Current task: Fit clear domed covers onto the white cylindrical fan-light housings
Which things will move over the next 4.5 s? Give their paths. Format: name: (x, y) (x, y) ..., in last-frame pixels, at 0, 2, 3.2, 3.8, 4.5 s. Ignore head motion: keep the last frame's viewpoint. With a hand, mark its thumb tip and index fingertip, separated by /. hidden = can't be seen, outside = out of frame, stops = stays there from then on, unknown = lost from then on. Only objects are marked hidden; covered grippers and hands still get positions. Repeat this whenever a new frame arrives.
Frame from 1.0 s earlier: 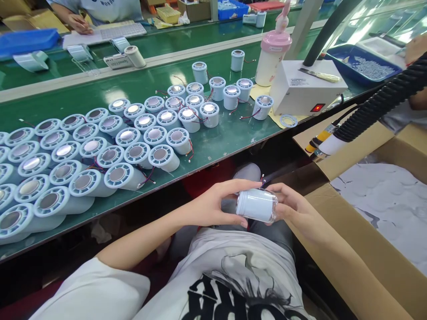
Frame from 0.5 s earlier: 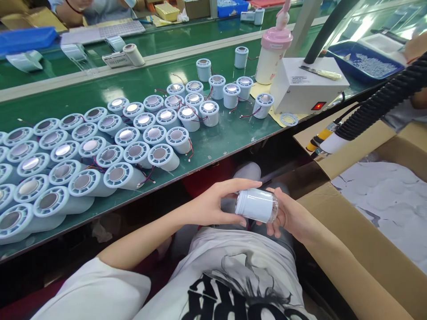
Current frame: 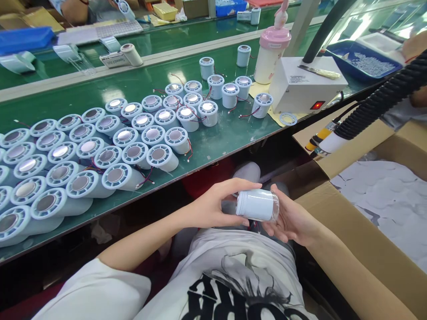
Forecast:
white cylindrical housing: (255, 205) (158, 75) (168, 58) stops
white cylindrical housing: hidden (191, 138) (208, 131) (232, 194) (245, 194)
clear domed cover: hidden hidden (294, 191) (285, 182) (267, 192)
left hand: (250, 231)/(263, 187) (172, 74)/(167, 69) (204, 98)/(211, 127) (245, 173)/(244, 188) (261, 208)/(257, 183)

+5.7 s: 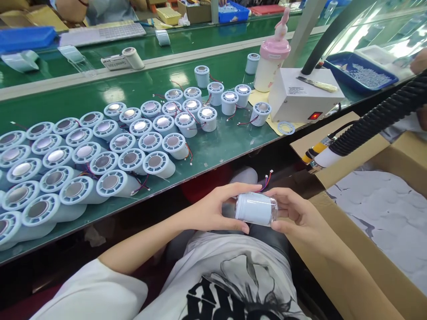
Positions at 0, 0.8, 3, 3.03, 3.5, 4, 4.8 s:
white cylindrical housing: (254, 209) (254, 214) hidden hidden (171, 63) stops
white cylindrical housing: (207, 118) (207, 118) (207, 118) (207, 118) (203, 122) (200, 117) (239, 199)
clear domed cover: hidden hidden hidden hidden hidden (336, 193) (260, 203)
right hand: (269, 222)/(263, 198) (271, 201)/(263, 209) unknown

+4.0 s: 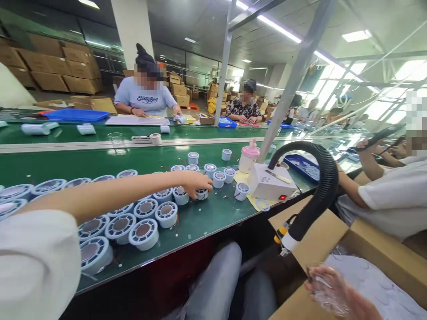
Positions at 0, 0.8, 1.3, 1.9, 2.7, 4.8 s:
white cylindrical housing: (202, 191) (227, 287) (240, 285) (240, 293) (238, 301) hidden
clear domed cover: (327, 289) (250, 296) (253, 291) (258, 300) (257, 311) hidden
left hand: (211, 199)/(211, 192) (236, 297)/(239, 281) (242, 316)/(250, 267) outside/(250, 268) outside/(250, 278) unknown
right hand: (328, 272)/(312, 277) (244, 309)/(246, 307) (255, 279)/(259, 294) outside/(252, 282) (256, 290)/(251, 295) unknown

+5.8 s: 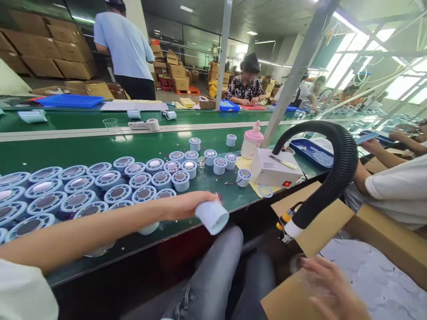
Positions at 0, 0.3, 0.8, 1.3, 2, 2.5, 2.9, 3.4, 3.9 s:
white cylindrical housing: (212, 216) (216, 288) (219, 281) (226, 270) (234, 274) (235, 287) (236, 292) (236, 295) (237, 298)
clear domed cover: hidden (241, 263) (248, 274) (250, 280) (249, 279) (252, 292) (253, 298) (256, 303) (257, 304)
left hand: (220, 197)/(221, 209) (231, 305)/(239, 248) (226, 307)/(237, 234) (236, 305)/(240, 248) (236, 303)/(243, 256) outside/(247, 260) outside/(247, 264) outside/(248, 268) outside/(249, 278)

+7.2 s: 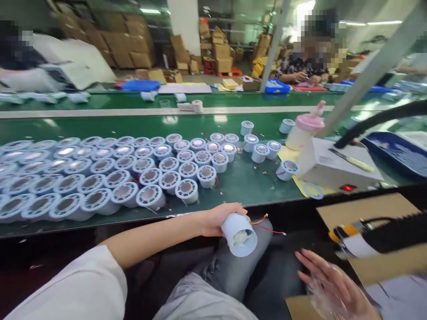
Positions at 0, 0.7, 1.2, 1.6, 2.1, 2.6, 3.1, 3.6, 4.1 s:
white cylindrical housing: (239, 234) (263, 241) (267, 242) (270, 252) (318, 250) (328, 248) (315, 273) (289, 263) (267, 264)
clear domed cover: (327, 293) (282, 257) (282, 254) (287, 264) (330, 269) (333, 262) (324, 298) (292, 304) (281, 286)
left hand: (248, 213)/(245, 228) (268, 262)/(275, 233) (266, 266)/(275, 229) (265, 280)/(284, 235) (312, 260)/(318, 233) (315, 258)/(315, 233) (289, 291)/(293, 249) (280, 282)/(270, 242) (259, 294)/(256, 245)
right hand: (331, 307)/(306, 253) (276, 253)/(279, 266) (277, 269)/(276, 245) (280, 280)/(283, 249) (319, 273)/(330, 259) (322, 270)/(332, 254) (316, 315)/(328, 282) (285, 311)/(279, 266) (287, 288)/(286, 247)

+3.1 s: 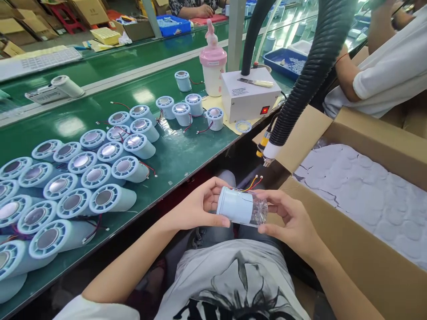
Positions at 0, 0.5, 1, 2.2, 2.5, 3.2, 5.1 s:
white cylindrical housing: (236, 206) (221, 210) (201, 226) (186, 228) (190, 231) (188, 246) hidden
clear domed cover: (258, 212) (242, 231) (237, 222) (221, 245) (241, 239) (219, 212) hidden
left hand: (232, 228)/(231, 193) (225, 227)/(211, 200) (206, 253)/(193, 215) (174, 204)/(194, 211) (184, 216)/(194, 214) (181, 222)/(201, 232) (153, 150)/(153, 149)
right hand: (257, 226)/(257, 199) (241, 238)/(225, 213) (241, 221)/(231, 193) (229, 251)/(215, 225) (251, 230)/(249, 244) (220, 221)/(213, 220) unknown

